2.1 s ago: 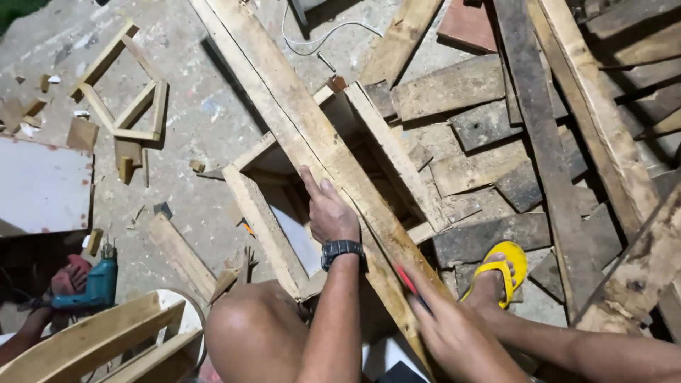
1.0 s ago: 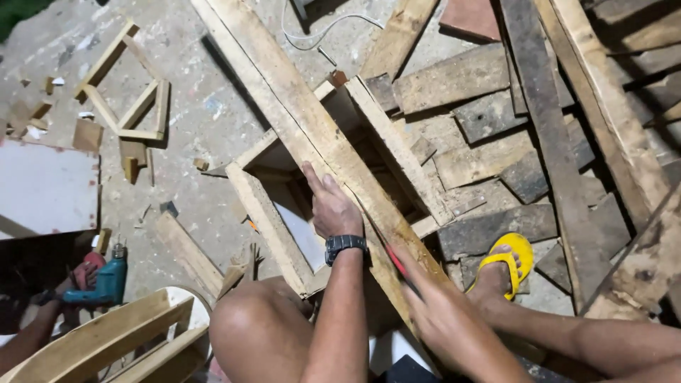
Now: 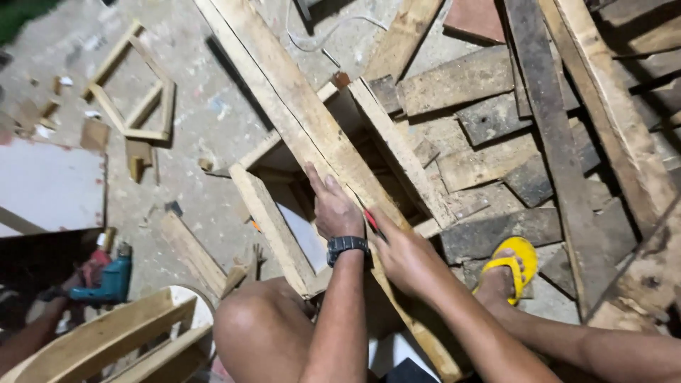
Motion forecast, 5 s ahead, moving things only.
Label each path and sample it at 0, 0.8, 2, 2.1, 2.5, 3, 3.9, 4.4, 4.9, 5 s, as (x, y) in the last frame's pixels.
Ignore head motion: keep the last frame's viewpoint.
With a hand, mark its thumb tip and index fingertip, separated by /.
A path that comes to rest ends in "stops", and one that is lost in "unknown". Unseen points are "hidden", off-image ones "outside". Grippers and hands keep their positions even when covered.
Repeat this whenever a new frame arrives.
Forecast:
hand saw with red and black handle: (370, 218) (359, 206) (385, 237) (362, 204) (437, 300) (389, 242) (369, 194) (373, 198) (368, 199) (367, 196)
left hand: (329, 178)/(308, 165) (326, 178)/(302, 165) (326, 176)/(302, 162) (329, 176)/(304, 162) (329, 174)/(305, 162) (330, 171)/(310, 158) (331, 164)/(311, 148) (336, 161)/(312, 149) (343, 153)/(308, 143) (346, 151)/(307, 143)
right hand: (381, 244)/(371, 208) (367, 229)/(364, 195) (393, 262)/(385, 222) (374, 230)/(367, 195) (459, 348)/(443, 299) (400, 275)/(391, 226) (377, 223)/(376, 190) (382, 229)/(379, 189) (384, 224)/(378, 186) (378, 217)/(377, 183)

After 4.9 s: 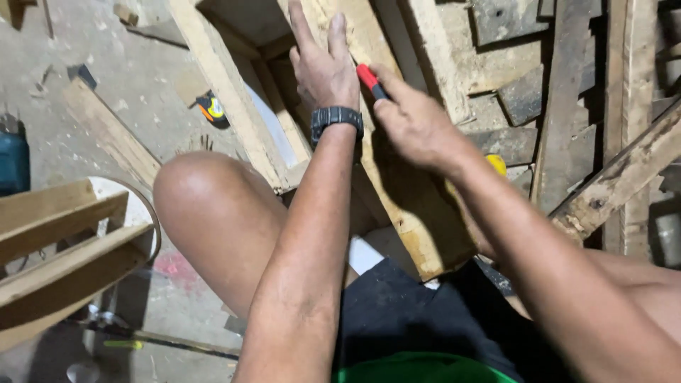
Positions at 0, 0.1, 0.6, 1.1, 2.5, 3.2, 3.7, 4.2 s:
hand saw with red and black handle: (366, 77) (364, 74) (436, 182) (372, 86) (365, 99) (381, 115) (355, 73) (394, 143)
left hand: (335, 19)/(288, 1) (339, 17)/(287, 0) (339, 5)/outside (337, 4)/outside (327, 17)/(284, 7) (329, 22)/(284, 8) (327, 16)/(282, 6) (329, 22)/(283, 9)
right hand: (383, 107)/(377, 65) (377, 99)/(376, 63) (438, 219)/(431, 163) (380, 112)/(373, 81) (369, 124)/(366, 92) (387, 148)/(385, 103) (357, 95)/(354, 64) (409, 176)/(401, 134)

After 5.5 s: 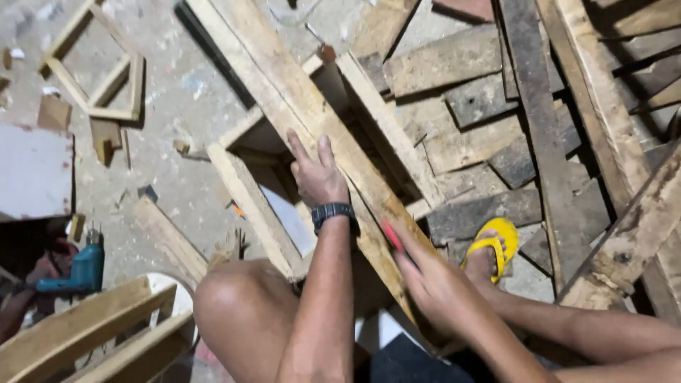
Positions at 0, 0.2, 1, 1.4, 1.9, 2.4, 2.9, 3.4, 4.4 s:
hand saw with red and black handle: (390, 234) (356, 183) (416, 244) (403, 225) (360, 185) (430, 255) (425, 256) (368, 192) (429, 275)
left hand: (324, 139)/(287, 133) (323, 136)/(288, 131) (342, 128)/(303, 117) (342, 134)/(304, 125) (335, 132)/(297, 123) (338, 136)/(301, 126) (336, 137)/(300, 129) (333, 138)/(296, 132) (331, 137)/(295, 132)
right hand: (407, 266)/(398, 220) (363, 201)/(362, 172) (430, 280)/(421, 232) (415, 257)/(404, 212) (368, 207)/(369, 170) (443, 292)/(431, 245) (442, 298)/(428, 244) (379, 220)/(375, 183) (448, 312)/(432, 265)

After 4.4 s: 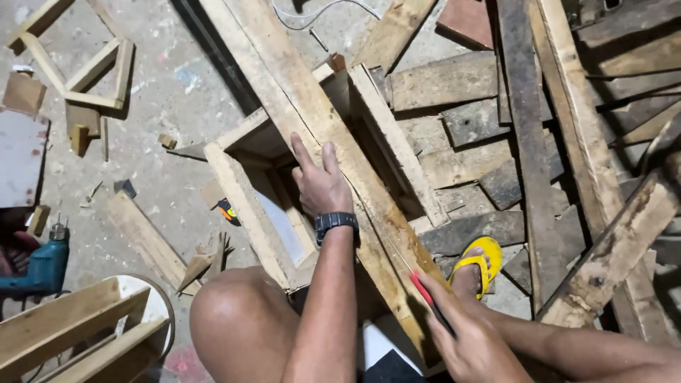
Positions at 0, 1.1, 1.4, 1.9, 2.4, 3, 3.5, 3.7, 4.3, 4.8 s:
hand saw with red and black handle: (419, 286) (373, 222) (415, 275) (416, 264) (364, 199) (359, 189) (420, 271) (358, 190) (371, 211) (434, 298)
right hand: (437, 324)/(423, 277) (384, 254)/(374, 205) (432, 311)/(419, 267) (428, 291)/(414, 254) (380, 229)/(371, 191) (368, 217)/(357, 179) (435, 307)/(422, 257) (377, 219)/(363, 179) (385, 242)/(371, 203) (456, 338)/(439, 289)

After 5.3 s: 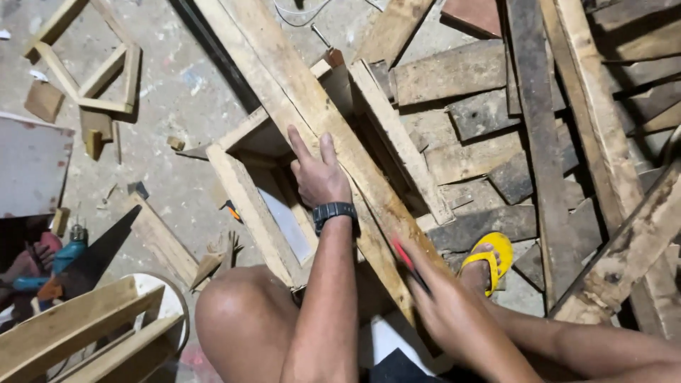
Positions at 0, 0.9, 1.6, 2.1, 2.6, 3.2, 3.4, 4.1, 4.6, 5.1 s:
hand saw with red and black handle: (401, 252) (430, 279) (435, 259) (445, 266) (387, 202) (370, 186) (431, 244) (437, 263) (378, 193) (381, 193)
left hand: (325, 135)/(286, 128) (327, 134)/(287, 127) (332, 134)/(294, 126) (334, 129)/(298, 121) (332, 128)/(298, 120) (333, 127)/(299, 120) (335, 130)/(300, 119) (332, 130)/(296, 122) (333, 133)/(298, 123) (335, 138)/(319, 115)
right hand: (416, 289)/(401, 239) (448, 318)/(434, 268) (453, 299)/(436, 250) (465, 307)/(446, 256) (399, 233)/(391, 191) (381, 217)/(373, 179) (447, 288)/(431, 239) (454, 302)/(439, 254) (391, 224)/(382, 181) (394, 222)/(388, 179)

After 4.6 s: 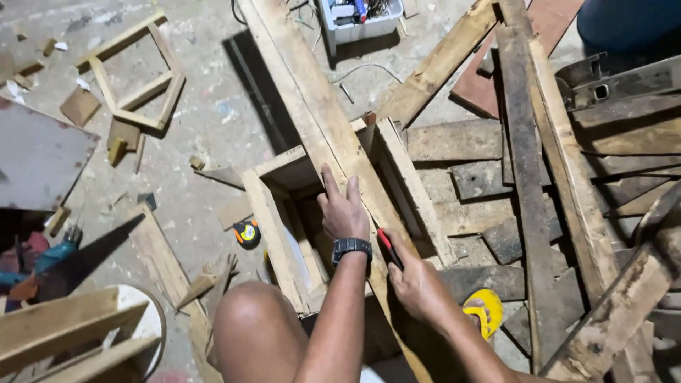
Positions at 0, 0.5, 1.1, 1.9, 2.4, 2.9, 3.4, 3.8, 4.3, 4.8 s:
hand saw with red and black handle: (384, 238) (387, 239) (455, 336) (417, 289) (462, 347) (400, 268) (384, 240) (462, 352) (421, 298) (383, 239)
left hand: (352, 178)/(321, 165) (353, 183)/(343, 162) (352, 197)/(358, 167) (349, 204)/(358, 173) stops
right hand: (394, 268)/(389, 228) (395, 267)/(394, 227) (463, 375)/(460, 326) (419, 316)/(416, 273) outside/(465, 341) (406, 300)/(400, 254) (393, 270)/(391, 231) outside/(464, 341) (427, 335)/(424, 286) (391, 270)/(388, 231)

